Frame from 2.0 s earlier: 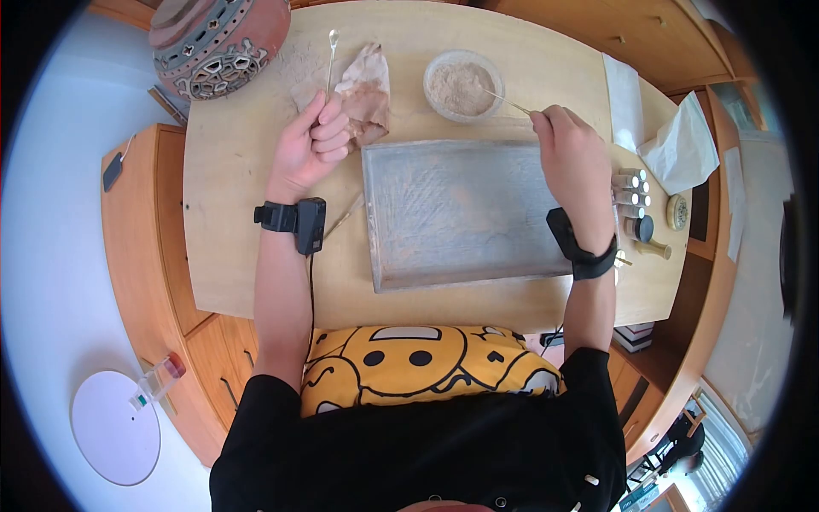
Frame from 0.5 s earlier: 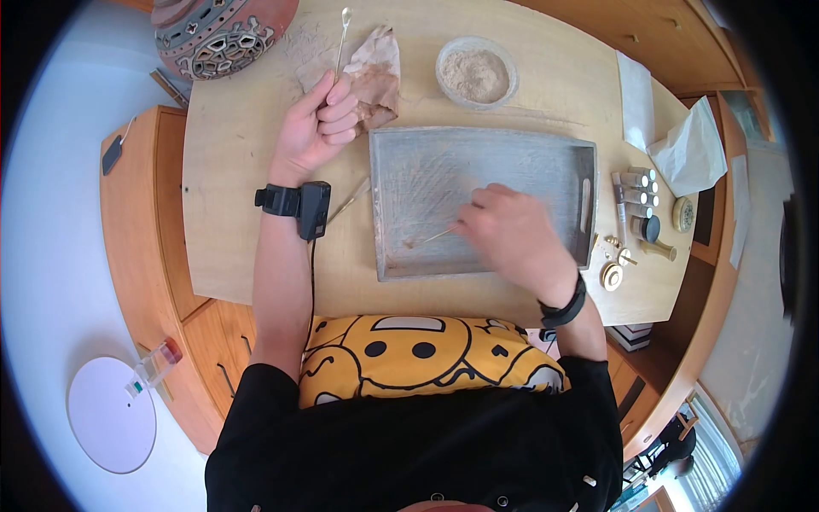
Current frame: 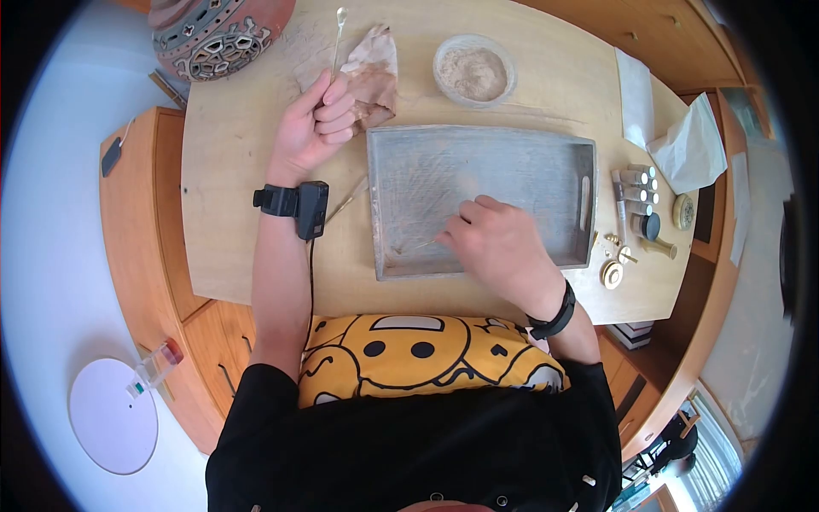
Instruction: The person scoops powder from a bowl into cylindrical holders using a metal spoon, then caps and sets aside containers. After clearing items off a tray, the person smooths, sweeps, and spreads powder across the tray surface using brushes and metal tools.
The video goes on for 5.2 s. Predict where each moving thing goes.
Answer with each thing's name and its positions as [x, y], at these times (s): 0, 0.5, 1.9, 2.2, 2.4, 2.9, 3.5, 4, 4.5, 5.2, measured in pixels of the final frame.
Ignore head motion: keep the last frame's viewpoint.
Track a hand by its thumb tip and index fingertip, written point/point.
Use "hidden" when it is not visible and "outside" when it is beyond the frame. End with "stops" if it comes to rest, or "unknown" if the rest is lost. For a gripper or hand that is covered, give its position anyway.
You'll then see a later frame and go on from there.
brass powder spatula: [433, 246] [426, 260] [426, 267] [421, 270] [421, 269] [425, 267] [527, 127] [520, 133] [428, 239] [407, 207]

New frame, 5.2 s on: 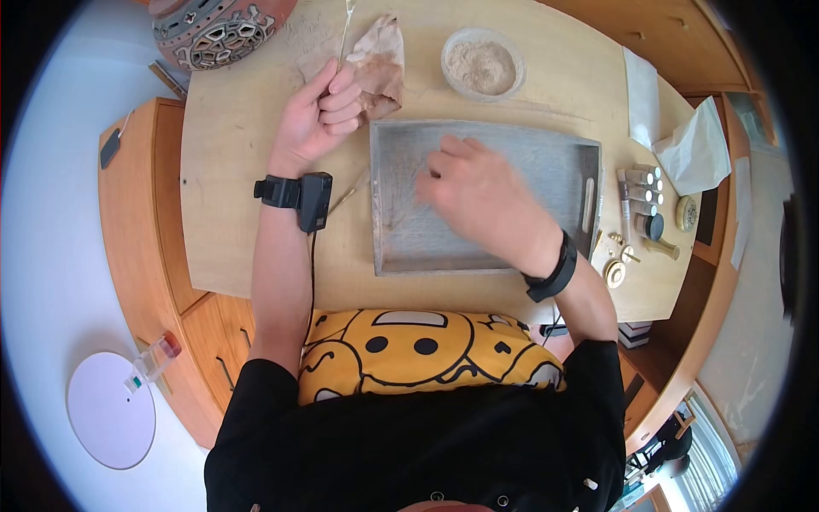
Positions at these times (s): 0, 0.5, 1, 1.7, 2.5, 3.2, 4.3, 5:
brass powder spatula: [412, 201] [405, 220] [395, 239] [393, 255] [398, 245] [396, 272] stops
right hand: [442, 197]/[442, 193] [435, 252]/[435, 246] [428, 270]/[412, 246] [427, 302]/[410, 282] [425, 299]/[415, 284] [430, 323]/[425, 310] [429, 325]/[418, 311] [428, 324]/[419, 310]

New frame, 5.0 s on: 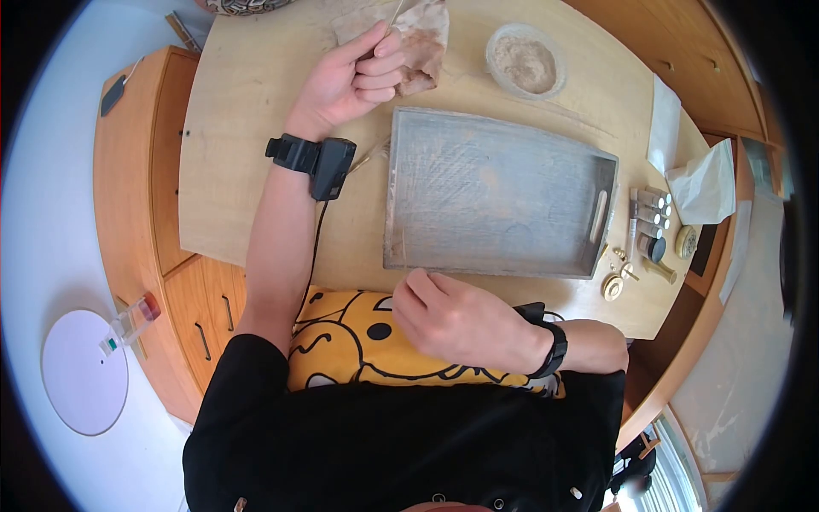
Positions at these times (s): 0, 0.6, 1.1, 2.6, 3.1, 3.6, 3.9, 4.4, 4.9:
brass powder spatula: [404, 259] [410, 274] [451, 242] [429, 260] [433, 257] [569, 118] [563, 100] [450, 263] [426, 265]
right hand: [436, 314]/[429, 299] [446, 313]/[434, 301] [479, 241]/[482, 237] [453, 262]/[458, 257] [464, 258]/[465, 255] [588, 148]/[585, 152] [582, 130]/[590, 132] [487, 273]/[481, 263] [464, 278]/[459, 269]

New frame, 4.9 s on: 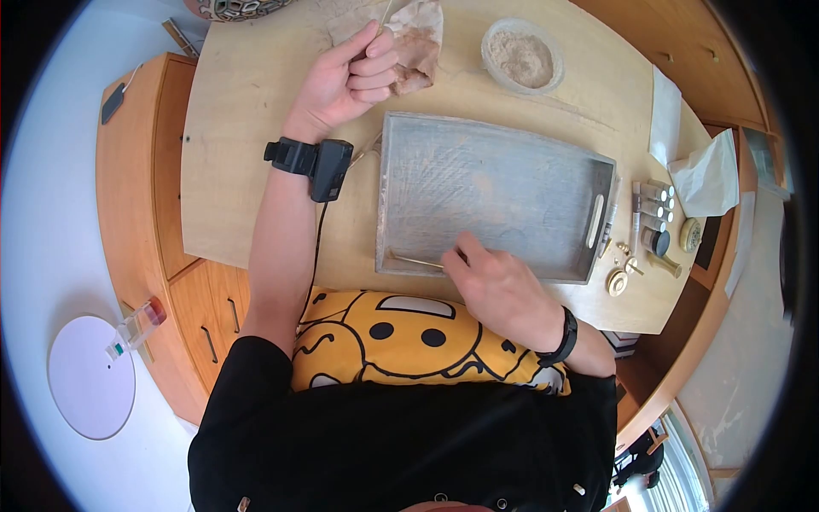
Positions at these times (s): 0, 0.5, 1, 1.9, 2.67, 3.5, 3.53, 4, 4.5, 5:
brass powder spatula: [427, 264] [422, 262] [446, 244] [503, 210] [431, 254] [422, 257] [422, 257] [421, 264] [413, 266] [407, 269]
right hand: [466, 276]/[461, 267] [457, 272]/[454, 263] [479, 255]/[481, 249] [545, 212]/[542, 203] [462, 265]/[466, 258] [445, 261]/[449, 258] [445, 262]/[449, 259] [458, 275]/[454, 266] [437, 273]/[440, 270] [429, 274]/[430, 270]

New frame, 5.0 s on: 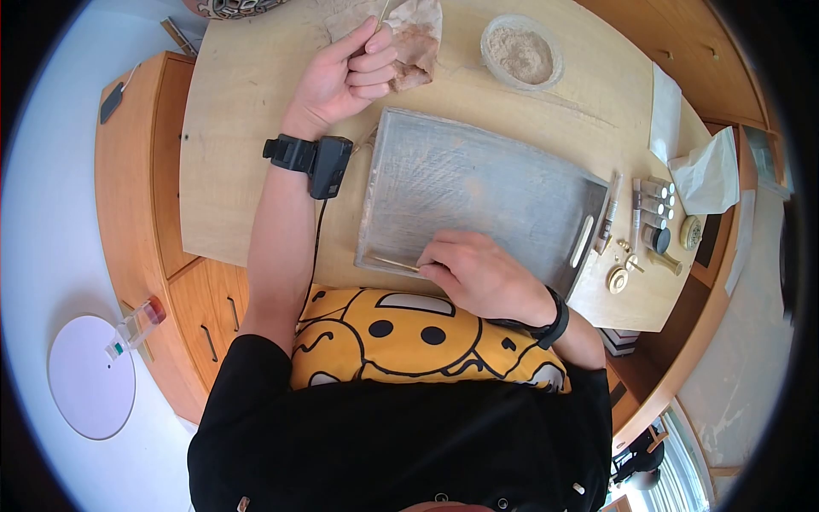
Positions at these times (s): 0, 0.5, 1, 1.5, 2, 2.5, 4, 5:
brass powder spatula: [406, 266] [422, 245] [561, 95] [533, 126] [404, 252] [402, 250] [383, 256] [409, 235]
right hand: [429, 271]/[430, 268] [457, 253]/[453, 250] [580, 130]/[574, 133] [553, 151]/[558, 146] [431, 260]/[435, 256] [437, 273]/[433, 261] [425, 289]/[414, 274] [432, 247]/[427, 232]

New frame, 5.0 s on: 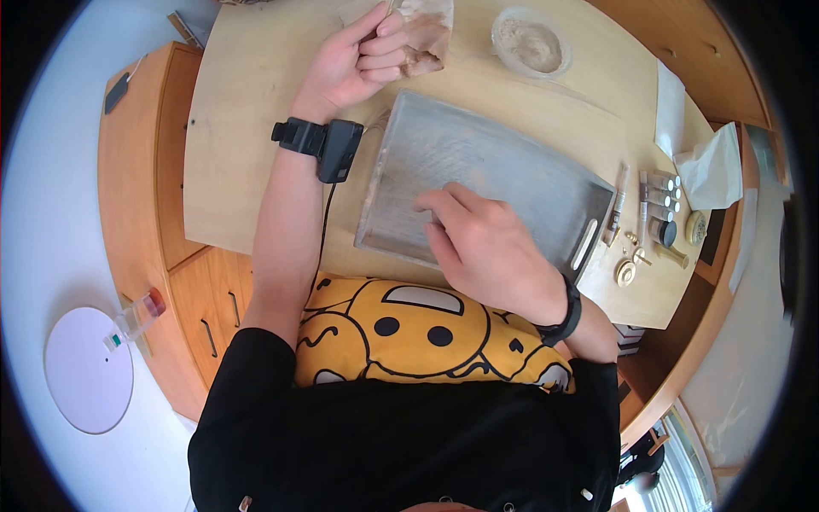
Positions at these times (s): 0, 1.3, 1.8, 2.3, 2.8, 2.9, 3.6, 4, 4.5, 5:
brass powder spatula: [420, 218] [382, 251] [388, 255] [381, 248] [385, 262] [380, 253] [389, 256] [390, 258] [449, 251] [409, 250]
right hand: [442, 230]/[438, 215] [425, 281]/[401, 251] [426, 294]/[400, 263] [423, 291]/[404, 262] [421, 296]/[401, 271] [420, 289]/[402, 263] [427, 291]/[410, 265] [429, 287]/[415, 262] [469, 256]/[467, 244] [442, 264]/[449, 259]

